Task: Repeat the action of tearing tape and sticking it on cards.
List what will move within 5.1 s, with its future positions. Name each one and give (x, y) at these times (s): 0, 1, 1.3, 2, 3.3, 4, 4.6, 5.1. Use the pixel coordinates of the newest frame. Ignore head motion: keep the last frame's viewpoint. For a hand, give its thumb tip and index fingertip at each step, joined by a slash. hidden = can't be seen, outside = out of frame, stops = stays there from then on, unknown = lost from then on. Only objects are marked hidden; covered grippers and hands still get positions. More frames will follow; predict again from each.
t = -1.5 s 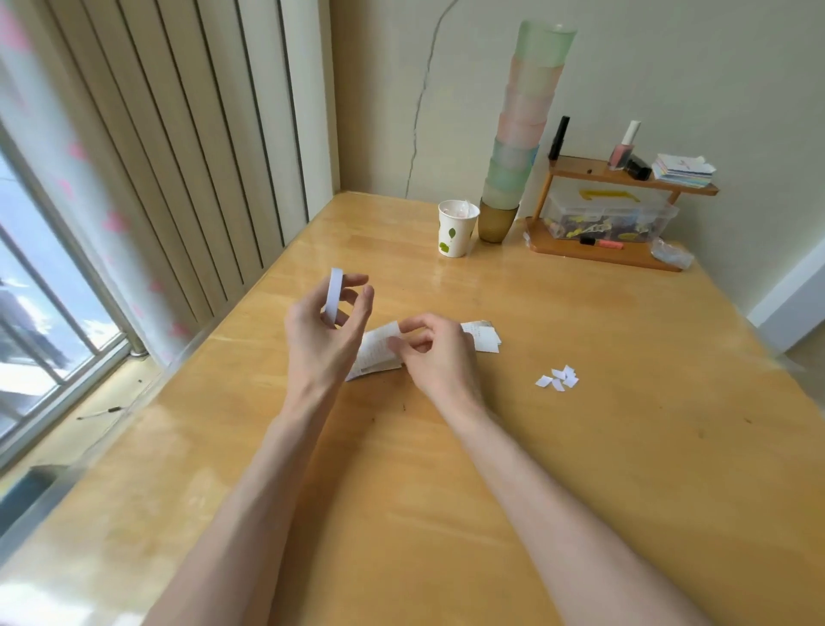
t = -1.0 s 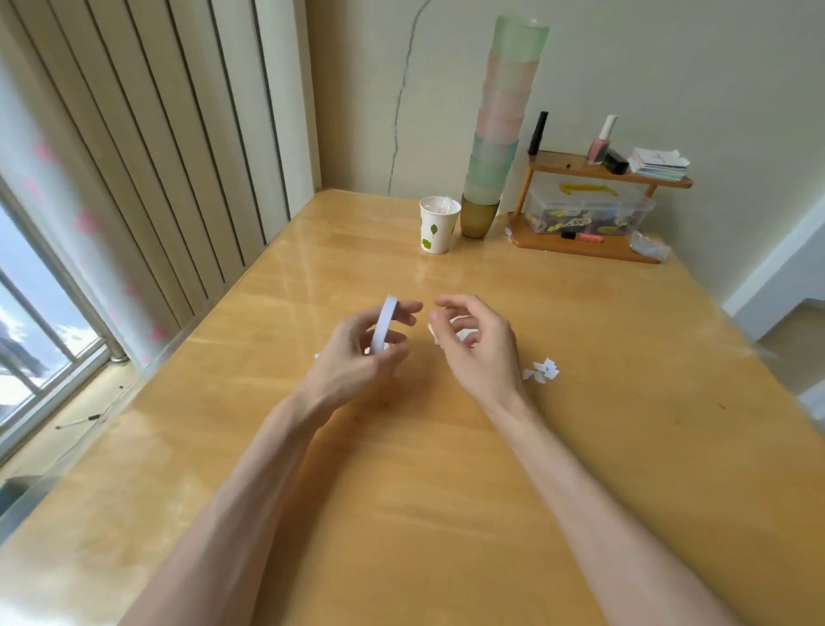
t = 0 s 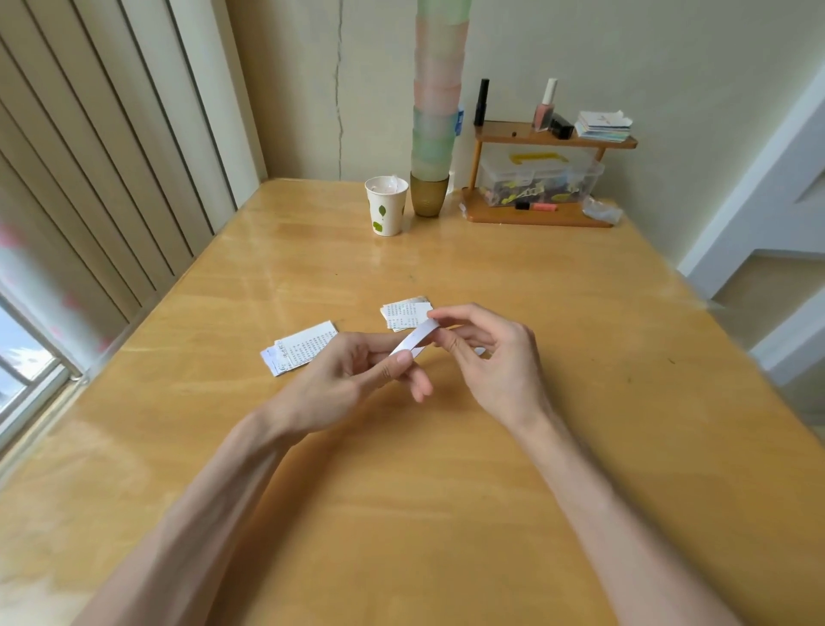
white tape roll: (414, 341) (389, 327) (391, 328) (391, 337) (408, 356) (397, 384) (374, 332) (343, 325)
small piece of white tape: hidden hidden hidden hidden (423, 307) (419, 304) (436, 313) (421, 326)
left hand: (409, 354)/(440, 350) (400, 340)/(396, 368) (403, 337)/(407, 356) (405, 340)/(401, 375) (392, 323)/(403, 359) (410, 325)/(457, 378) (423, 336)/(436, 299) (413, 325)/(412, 320)
right hand: (437, 332)/(433, 319) (435, 337)/(414, 320) (428, 345)/(415, 320) (419, 336)/(415, 332) (429, 320)/(424, 305) (413, 339)/(419, 302) (447, 332)/(431, 314) (433, 343)/(417, 332)

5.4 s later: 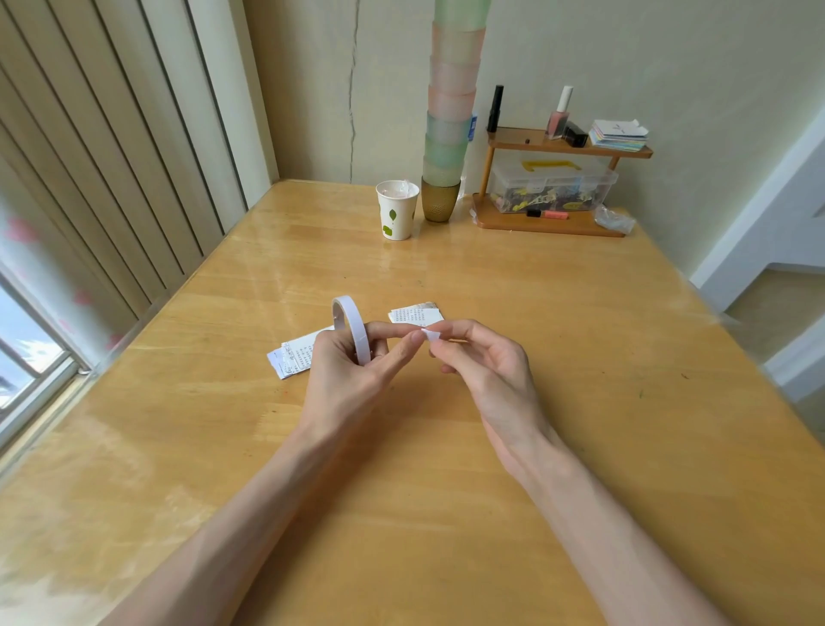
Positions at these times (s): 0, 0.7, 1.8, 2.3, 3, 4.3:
white tape roll: (351, 329) (349, 328) (333, 322) (332, 323) (339, 326) (338, 328)
small piece of white tape: (431, 334) (433, 333) (408, 329) hidden hidden hidden
left hand: (416, 330)/(417, 333) (419, 331)/(416, 334) (403, 327)/(400, 334) (409, 322)/(402, 328) stops
right hand: (434, 343)/(428, 339) (440, 350)/(432, 336) (435, 370)/(407, 325) stops

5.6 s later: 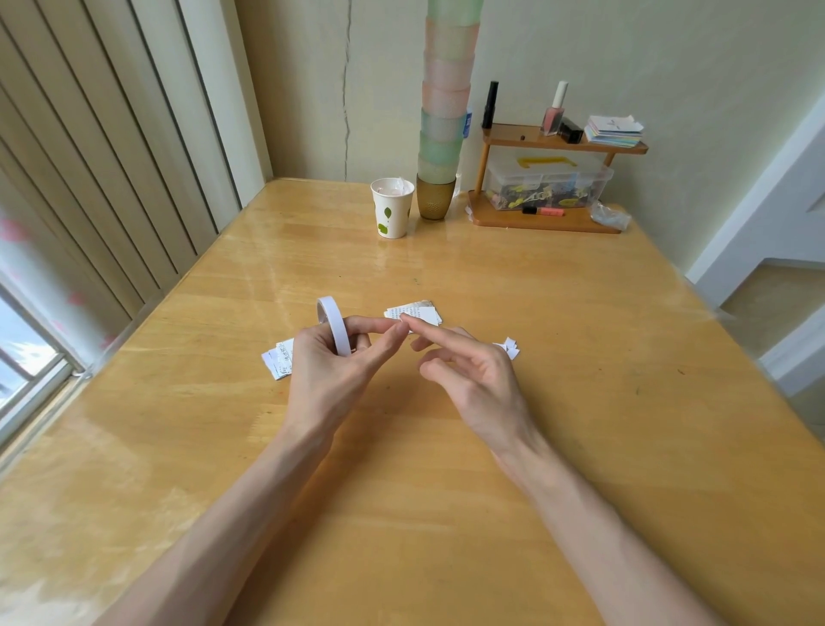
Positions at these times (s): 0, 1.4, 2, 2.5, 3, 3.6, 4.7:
white tape roll: (333, 325) (334, 327) (342, 330) (350, 331) (346, 330) (334, 330) (363, 341)
left hand: (404, 319)/(398, 329) (403, 324)/(401, 333) (409, 337)/(404, 347) (415, 338)/(412, 348) (407, 326)/(404, 334) (390, 341)/(390, 347) (411, 342)/(418, 349)
right hand: (427, 366)/(403, 321) (429, 368)/(403, 317) (426, 365)/(402, 332) (427, 349)/(412, 333) (426, 358)/(408, 323) (443, 350)/(432, 312) (521, 352)/(501, 318)

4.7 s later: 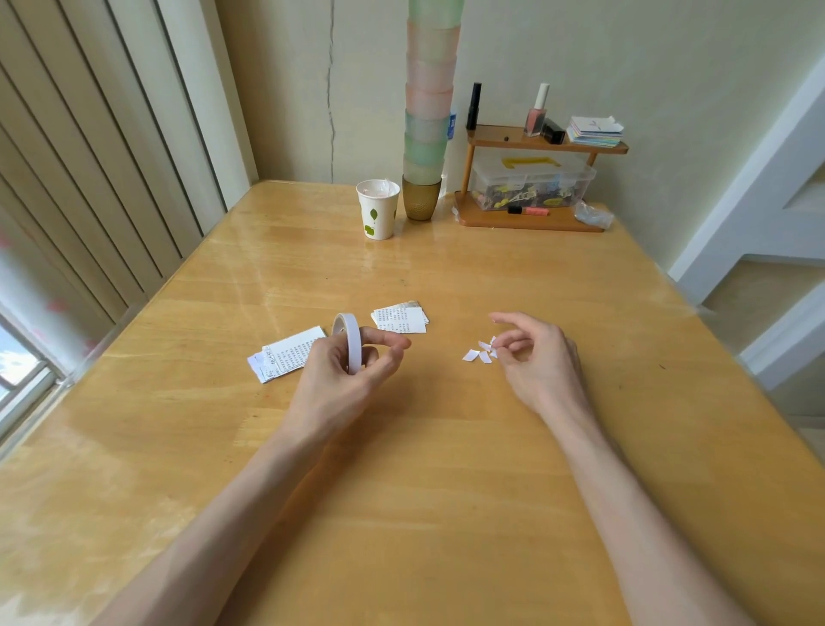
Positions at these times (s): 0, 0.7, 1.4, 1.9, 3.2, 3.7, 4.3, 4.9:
white tape roll: (348, 342) (339, 337) (305, 325) (306, 324) (329, 326) (336, 331) (333, 328) (324, 324)
small printed paper card: (401, 319) (401, 319) (396, 325) (412, 378) stops
left hand: (397, 342)/(404, 349) (393, 337)/(399, 335) (337, 329)/(362, 321) (340, 327)/(363, 320) (393, 330)/(396, 323) (387, 336)/(401, 332) (397, 336)/(400, 330) (382, 330)/(381, 334)
right hand: (507, 350)/(487, 317) (436, 357)/(425, 330) (396, 328)/(400, 284) (404, 380)/(400, 332) (421, 372)/(401, 343) (422, 372)/(402, 345) (423, 371)/(404, 342) (412, 375)/(393, 337)

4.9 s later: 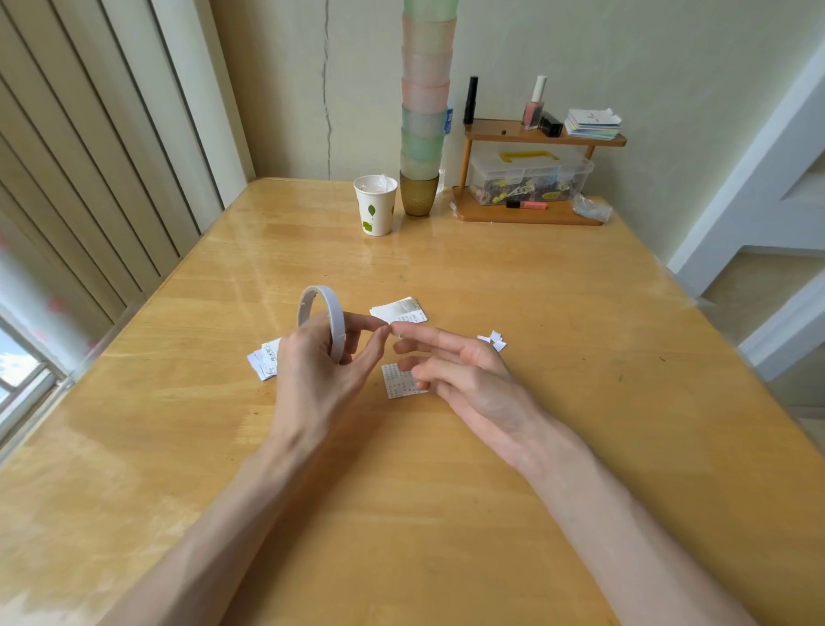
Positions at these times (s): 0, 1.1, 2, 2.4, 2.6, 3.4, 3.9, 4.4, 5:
white tape roll: (324, 320) (322, 322) (353, 335) (354, 337) (355, 338) (354, 337) (354, 338) (355, 339) (343, 342)
left hand: (382, 326)/(380, 330) (376, 312)/(375, 323) (398, 334)/(403, 343) (399, 340)/(400, 350) (398, 342)/(399, 351) (399, 342)/(400, 352) (399, 340)/(400, 351) (398, 338)/(398, 353) (375, 354)/(375, 355)
right hand: (413, 371)/(392, 333) (427, 357)/(407, 319) (422, 343)/(431, 291) (410, 343)/(424, 296) (417, 341)/(424, 300) (419, 339)/(423, 308) (417, 343)/(422, 308) (416, 350)/(417, 316) (421, 346)/(424, 314)

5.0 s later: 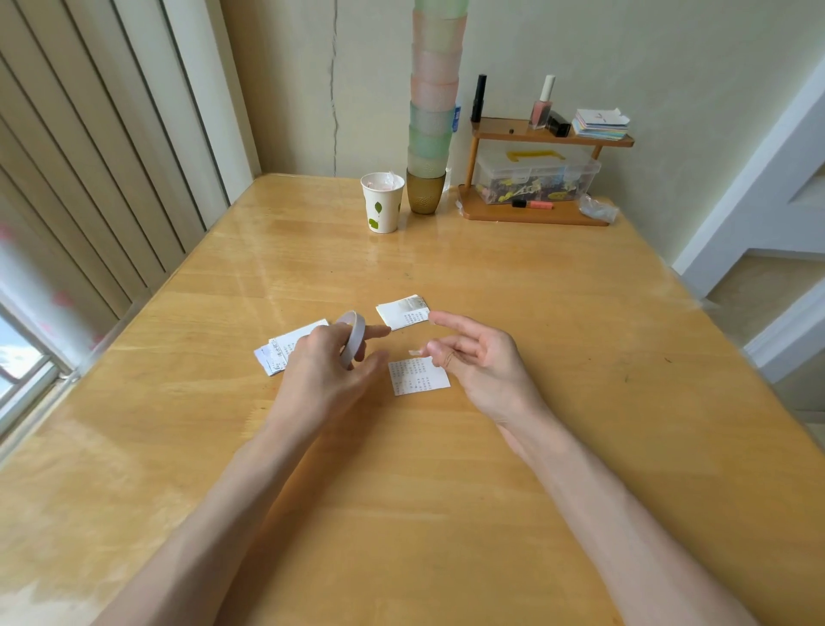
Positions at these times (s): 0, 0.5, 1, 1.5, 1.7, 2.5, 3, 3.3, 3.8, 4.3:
white tape roll: (351, 338) (357, 343) (363, 349) (366, 350) (371, 356) (375, 354) (373, 354) (371, 355) (367, 347) (356, 334)
left hand: (382, 350)/(383, 352) (382, 363)/(388, 365) (382, 377)/(395, 373) (383, 381)/(398, 375) (379, 383)/(404, 383) (373, 381)/(406, 381) (375, 379)/(402, 390) (379, 379)/(404, 382) (411, 372)/(394, 372) (397, 347)/(391, 354)
right hand: (429, 343)/(431, 311) (442, 349)/(433, 312) (444, 351)/(438, 310) (447, 352)/(444, 310) (446, 352)/(444, 311) (438, 348)/(446, 310) (436, 347)/(449, 310) (417, 354)/(446, 308) (416, 356)/(447, 308) (461, 305)/(433, 320)

